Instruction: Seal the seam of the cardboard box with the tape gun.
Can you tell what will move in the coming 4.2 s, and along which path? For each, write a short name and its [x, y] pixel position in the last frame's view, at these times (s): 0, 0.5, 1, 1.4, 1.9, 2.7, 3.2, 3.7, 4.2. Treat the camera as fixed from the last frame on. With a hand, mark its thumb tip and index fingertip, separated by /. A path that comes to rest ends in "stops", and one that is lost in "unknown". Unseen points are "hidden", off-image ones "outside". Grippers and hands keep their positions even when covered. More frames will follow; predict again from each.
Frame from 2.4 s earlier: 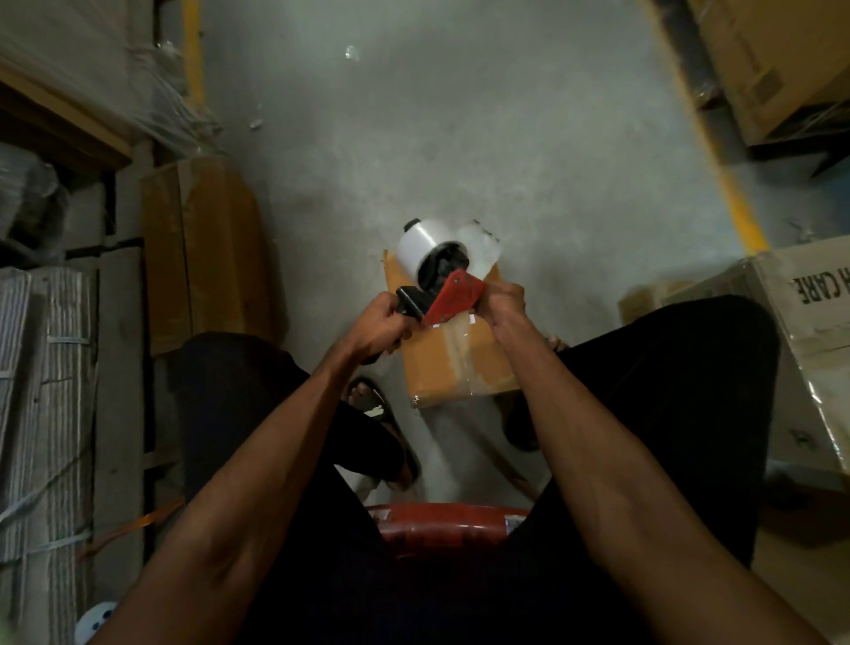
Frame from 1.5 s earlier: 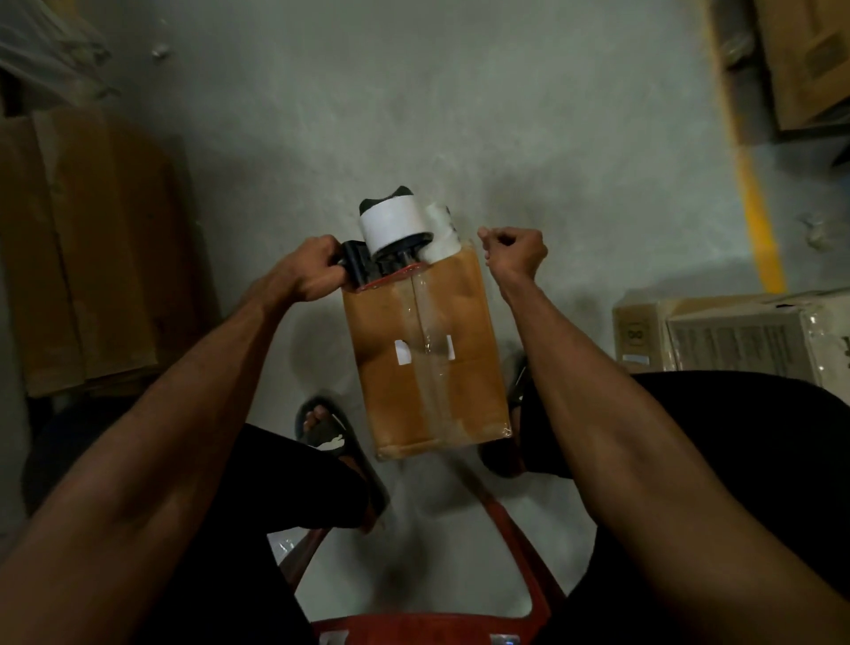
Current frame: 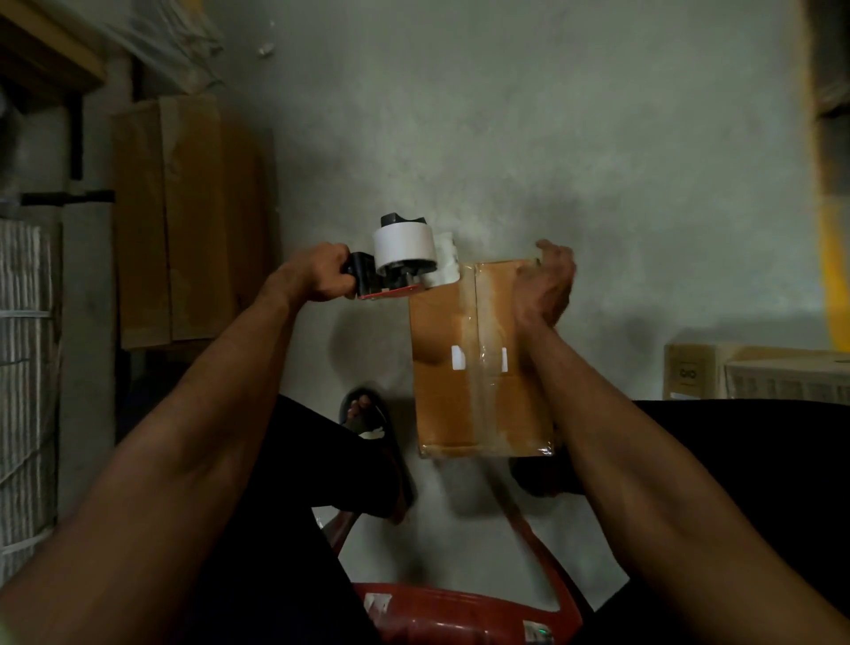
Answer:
red and black tape gun: [396, 262] [396, 263] [385, 273] [386, 275] [374, 276] [389, 293] [370, 292] stops
left hand: [353, 286]/[344, 283] [348, 286]/[335, 276] [341, 295]/[329, 276] [339, 290]/[329, 278] [326, 295]/[320, 279] [390, 282]/[378, 293] [404, 280]/[409, 284] [427, 264]/[423, 268] [427, 249]/[422, 276]
right hand: [524, 266]/[537, 249] [445, 306]/[457, 272] [405, 274]/[448, 257] [355, 294]/[428, 278] [347, 297]/[403, 281] [407, 341]/[411, 291] [411, 321]/[415, 287] [437, 267]/[438, 263] [501, 243]/[500, 264]

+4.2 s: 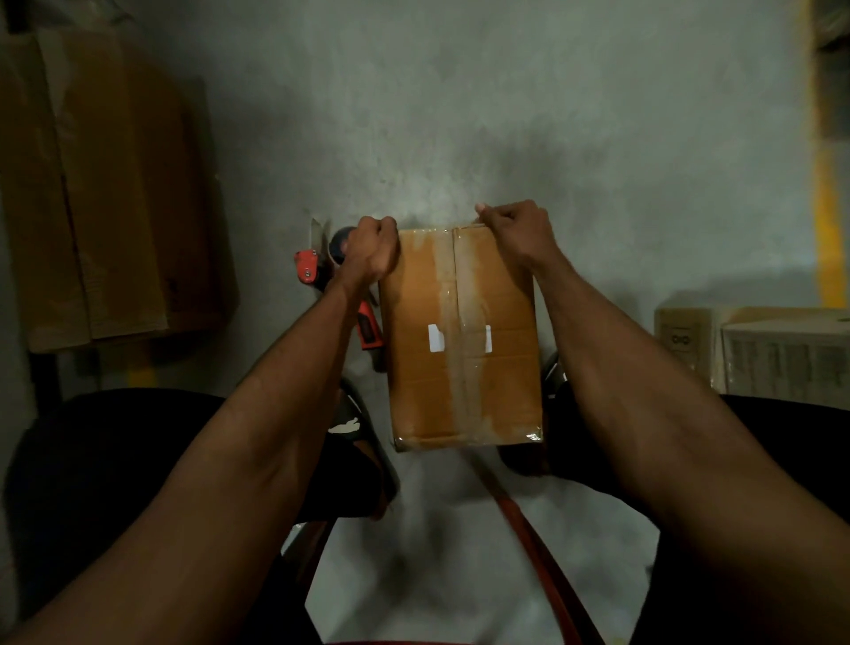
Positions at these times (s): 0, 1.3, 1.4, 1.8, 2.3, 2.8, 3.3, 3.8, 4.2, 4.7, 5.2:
cardboard box with two small white stickers: [461, 338] [461, 338] [461, 338] [461, 338] [461, 338] [456, 339] [469, 364] [463, 340] stops
left hand: [391, 215]/[389, 247] [414, 204]/[415, 241] [412, 208]/[418, 235] [412, 216]/[420, 231] [402, 201]/[387, 200] [434, 390]/[391, 314] [429, 375]/[413, 325] [421, 435]/[407, 338] [449, 403]/[422, 320] [446, 397]/[424, 310] [462, 377]/[418, 301]
right hand: [478, 203]/[477, 228] [468, 202]/[469, 214] [469, 202]/[471, 208] [484, 196]/[479, 210] [514, 181]/[540, 182] [496, 374]/[520, 327] [509, 366]/[547, 324] [473, 432]/[520, 346] [472, 414]/[517, 335] [474, 408]/[517, 330] [457, 385]/[517, 318]

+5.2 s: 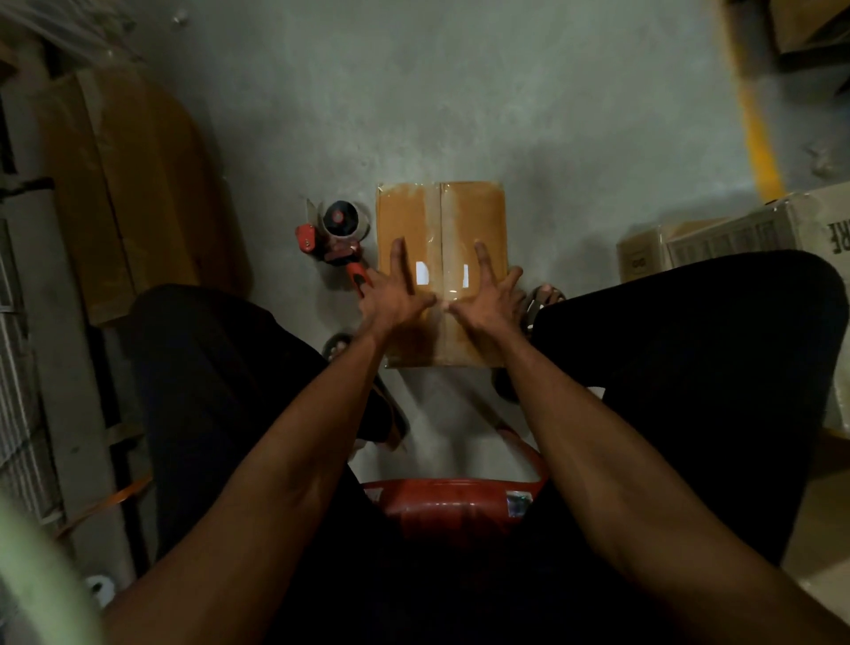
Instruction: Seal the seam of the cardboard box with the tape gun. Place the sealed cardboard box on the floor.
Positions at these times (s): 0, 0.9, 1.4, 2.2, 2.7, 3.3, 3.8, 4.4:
cardboard box with two small white stickers: [444, 273] [444, 275] [444, 275] [444, 275] [444, 275] [442, 271] [527, 181] [578, 163]
left hand: [441, 297]/[398, 239] [414, 186]/[417, 190] [410, 175]/[418, 188] [409, 209]/[387, 181] [428, 370]/[432, 352] [439, 309]/[409, 267] [499, 215]/[492, 157] [564, 215]/[543, 162]
right hand: [438, 305]/[480, 243] [435, 187]/[438, 180] [454, 174]/[452, 174] [461, 207]/[484, 166] [454, 383]/[458, 369] [460, 302]/[487, 258] [544, 221]/[585, 179] [583, 213]/[629, 184]

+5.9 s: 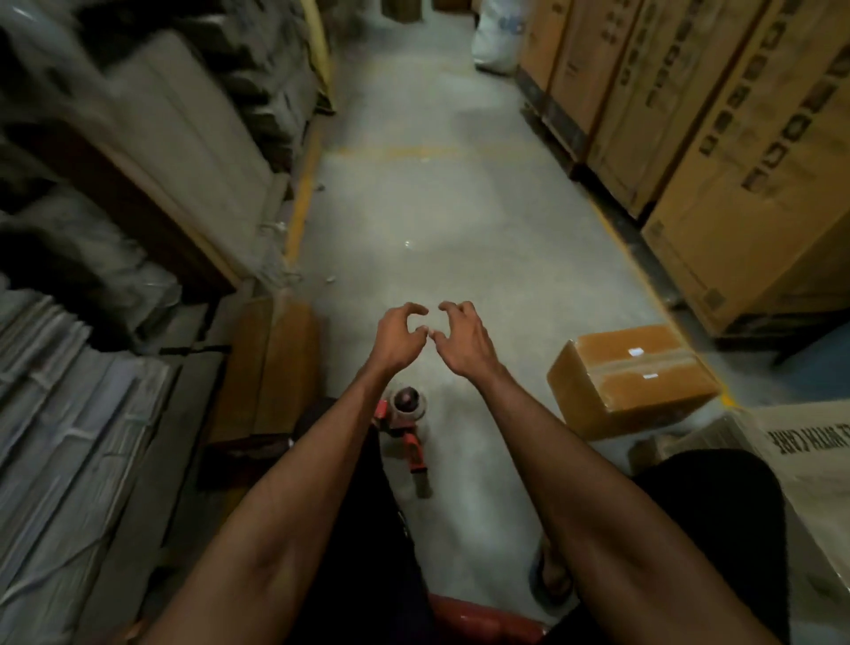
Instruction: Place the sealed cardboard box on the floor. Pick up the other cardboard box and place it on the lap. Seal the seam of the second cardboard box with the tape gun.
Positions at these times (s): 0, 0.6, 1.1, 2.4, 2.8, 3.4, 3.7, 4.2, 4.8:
long cardboard box with barcode label: [266, 379] [266, 379] [276, 366] [360, 329] [440, 304] [492, 385] [492, 420] [485, 428] [489, 432]
left hand: [424, 329]/[425, 314] [257, 360]/[256, 347] [254, 394]/[243, 389] [307, 280]/[313, 287] [412, 250]/[413, 259] [495, 346]/[481, 349] [514, 400]/[495, 390] [499, 436]/[465, 408] [501, 446]/[473, 413]
right hand: [432, 331]/[443, 309] [258, 355]/[274, 336] [260, 395]/[272, 387] [328, 262]/[356, 251] [448, 243]/[462, 252] [517, 349]/[535, 352] [520, 395]/[532, 400] [509, 426]/[531, 410] [515, 438]/[534, 423]

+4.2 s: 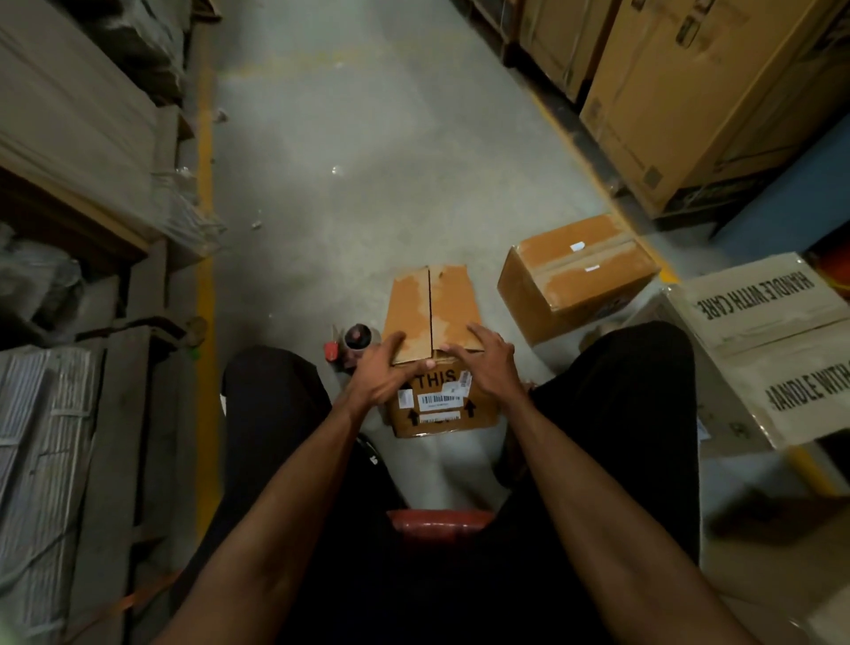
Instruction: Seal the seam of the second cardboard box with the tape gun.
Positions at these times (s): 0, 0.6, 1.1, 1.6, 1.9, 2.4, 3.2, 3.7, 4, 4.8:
red and black tape gun: [351, 350] [351, 350] [351, 350] [351, 350] [351, 350] [351, 350] [351, 356] [354, 334] [370, 313] [401, 334]
long cardboard box with barcode label: [437, 350] [440, 353] [441, 372] [441, 375] [442, 372] [443, 358] [439, 348] [440, 350] [431, 351] [389, 362]
left hand: [435, 358]/[403, 336] [440, 366]/[412, 339] [438, 385]/[410, 370] [445, 385]/[407, 366] [451, 381]/[412, 342] [449, 370]/[417, 332] [391, 374]/[377, 388] [367, 346]/[362, 348] [380, 347]/[383, 348] [404, 368]/[404, 369]
right hand: [446, 345]/[470, 325] [455, 356]/[476, 337] [457, 378]/[475, 375] [448, 387]/[478, 363] [452, 389]/[480, 350] [445, 372]/[479, 337] [425, 372]/[457, 336] [426, 374]/[458, 338] [418, 373]/[448, 338] [445, 355]/[455, 320]

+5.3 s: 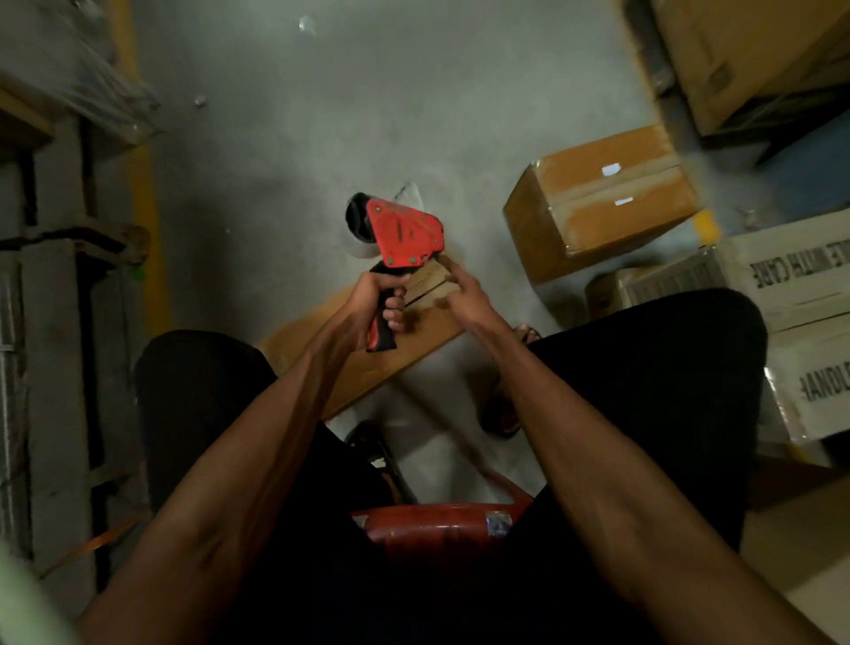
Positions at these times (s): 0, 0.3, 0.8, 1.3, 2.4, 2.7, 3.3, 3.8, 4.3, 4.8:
red and black tape gun: [394, 242] [374, 275] [400, 282] [411, 286] [416, 292] [421, 292] [405, 275] [411, 284] [414, 289] [418, 291]
left hand: [407, 286]/[395, 294] [394, 311]/[380, 321] [416, 329]/[400, 335] [414, 337]/[399, 342] [415, 343]/[400, 347] [407, 343]/[394, 343] [374, 323]/[375, 325] [380, 326]/[387, 325] [381, 320]/[392, 320] [385, 321]/[389, 324]
right hand: [444, 306]/[440, 263] [436, 332]/[427, 313] [465, 313]/[459, 330] [444, 330]/[410, 367] [439, 339]/[430, 343] [465, 317]/[464, 315] [466, 252]/[484, 260] [474, 256]/[486, 262] [465, 263]/[475, 270] [466, 273]/[470, 271]

